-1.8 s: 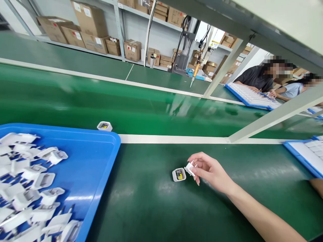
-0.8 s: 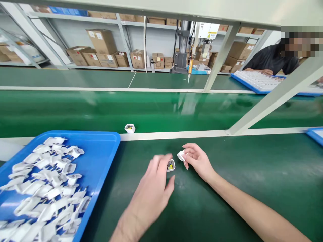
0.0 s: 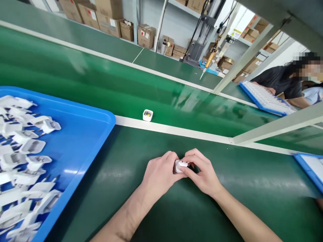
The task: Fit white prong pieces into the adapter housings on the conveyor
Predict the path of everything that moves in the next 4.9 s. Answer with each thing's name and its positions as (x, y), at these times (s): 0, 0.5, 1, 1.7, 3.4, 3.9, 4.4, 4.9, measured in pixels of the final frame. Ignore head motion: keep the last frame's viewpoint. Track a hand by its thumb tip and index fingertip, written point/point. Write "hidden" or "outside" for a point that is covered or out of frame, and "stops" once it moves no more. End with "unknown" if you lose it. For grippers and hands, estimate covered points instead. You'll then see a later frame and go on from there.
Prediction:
white adapter housing: (178, 167) (181, 169) (180, 168) hidden (254, 165) stops
white prong piece: (183, 164) (186, 166) (184, 165) hidden (263, 165) stops
white adapter housing: (147, 116) (147, 116) (147, 116) (147, 116) (156, 175) (158, 170) (158, 166) (157, 161)
white prong piece: hidden hidden hidden hidden (138, 164) (175, 161) (176, 161) (179, 160)
left hand: (183, 170)/(175, 167) (183, 170)/(176, 167) (180, 168)/(175, 167) (178, 167)/(177, 159) (180, 167)/(176, 155) (180, 165)/(171, 162) (178, 164)/(172, 162) (178, 162)/(171, 162)
right hand: (182, 167)/(182, 165) (185, 167)/(181, 166) (184, 168)/(178, 168) (230, 146)/(234, 138) (134, 165)/(135, 166) (178, 166)/(173, 161) (179, 162)/(173, 161) (176, 161)/(175, 160)

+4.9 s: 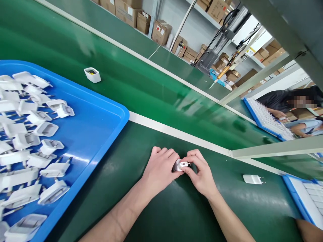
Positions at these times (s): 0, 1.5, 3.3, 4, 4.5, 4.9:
white adapter housing: (178, 165) hidden (268, 234) hidden hidden hidden
white prong piece: (184, 164) hidden outside hidden hidden hidden
white adapter housing: (92, 75) (92, 75) (169, 166) stops
white prong piece: hidden hidden (115, 153) (178, 162) (176, 162) (175, 163)
left hand: (183, 166)/(176, 165) (174, 161)/(179, 155) (179, 167)/(175, 153) (177, 170)/(176, 160) (177, 168)/(174, 161) (177, 167)/(174, 162)
right hand: (183, 165)/(181, 163) (212, 144)/(213, 134) (142, 144)/(146, 149) (186, 166)/(183, 159) (180, 166)/(177, 162) (179, 164)/(175, 164)

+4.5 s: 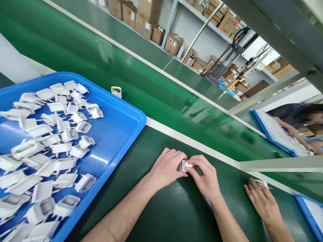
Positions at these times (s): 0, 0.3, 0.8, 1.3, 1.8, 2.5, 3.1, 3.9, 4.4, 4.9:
white adapter housing: (182, 166) (182, 167) (181, 165) (200, 173) (228, 181) (256, 185) stops
white prong piece: (188, 165) (187, 165) (186, 165) (209, 172) (236, 183) (266, 187) stops
white adapter housing: (117, 92) (117, 92) (117, 92) (117, 92) (117, 92) (117, 92) (149, 155) (167, 168) (176, 167) (181, 164)
white prong piece: hidden hidden hidden hidden hidden hidden hidden (67, 187) (186, 163) (186, 162)
left hand: (186, 171)/(184, 164) (186, 171)/(184, 165) (187, 170)/(184, 164) (186, 175)/(190, 155) (187, 172)/(189, 161) (186, 167)/(187, 160) (175, 154)/(171, 139) (187, 166)/(176, 157) (187, 171)/(178, 161) (189, 166)/(178, 163)
right hand: (190, 169)/(187, 165) (189, 168)/(185, 166) (188, 167)/(184, 165) (207, 169)/(205, 169) (234, 184)/(235, 182) (239, 160)/(245, 154) (173, 145)/(168, 141) (81, 185)/(78, 184) (187, 163)/(188, 159) (185, 164)/(184, 161)

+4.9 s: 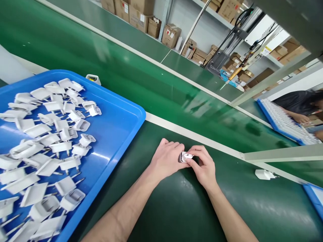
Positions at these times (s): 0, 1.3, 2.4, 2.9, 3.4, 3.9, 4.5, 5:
white adapter housing: (182, 157) (194, 155) (271, 186) stops
white prong piece: (188, 156) (198, 153) (282, 190) stops
white adapter housing: (93, 80) (93, 80) (148, 108) (176, 148) hidden hidden (190, 149) (188, 158)
white prong piece: hidden hidden hidden hidden (62, 152) (155, 137) (201, 149) (202, 149)
left hand: (191, 159)/(180, 157) (188, 158)/(185, 148) (165, 142)/(170, 135) (182, 149)/(178, 137) unknown
right hand: (187, 158)/(186, 155) (200, 155)/(201, 154) (144, 111)/(140, 99) (182, 149)/(174, 152) (95, 157)/(69, 153) (158, 141)/(156, 134) (199, 150)/(201, 147) (201, 151)/(202, 147)

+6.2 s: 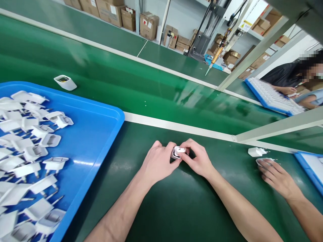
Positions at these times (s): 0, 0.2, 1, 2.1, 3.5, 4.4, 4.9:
white adapter housing: (176, 153) (176, 154) (176, 155) (178, 154) (222, 157) hidden hidden
white prong piece: (181, 150) (181, 150) (180, 152) (181, 151) (230, 157) hidden hidden
white adapter housing: (65, 83) (65, 83) (65, 83) (65, 83) (65, 83) (135, 150) (147, 165)
left hand: (181, 157)/(174, 154) (183, 158)/(172, 155) (183, 157)/(172, 156) (183, 160)/(172, 155) (180, 157)/(174, 147) (167, 149)/(164, 134) (176, 155)/(172, 148)
right hand: (181, 153)/(181, 151) (180, 154)/(180, 151) (180, 154)/(179, 153) (180, 153)/(180, 152) (227, 156)/(229, 154) (164, 140)/(156, 130) (70, 177)/(42, 176)

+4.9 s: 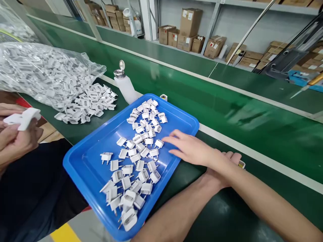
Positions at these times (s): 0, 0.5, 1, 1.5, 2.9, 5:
white prong piece: (159, 143) (241, 146) (248, 165) (247, 165) (247, 165) hidden
white adapter housing: (164, 97) (164, 97) (164, 97) (164, 97) (164, 97) (238, 165)
right hand: (174, 150)/(164, 143) (231, 148)/(230, 144) (243, 166)/(243, 160) (244, 167)/(244, 164) (241, 166)/(242, 164) (165, 154)/(153, 155)

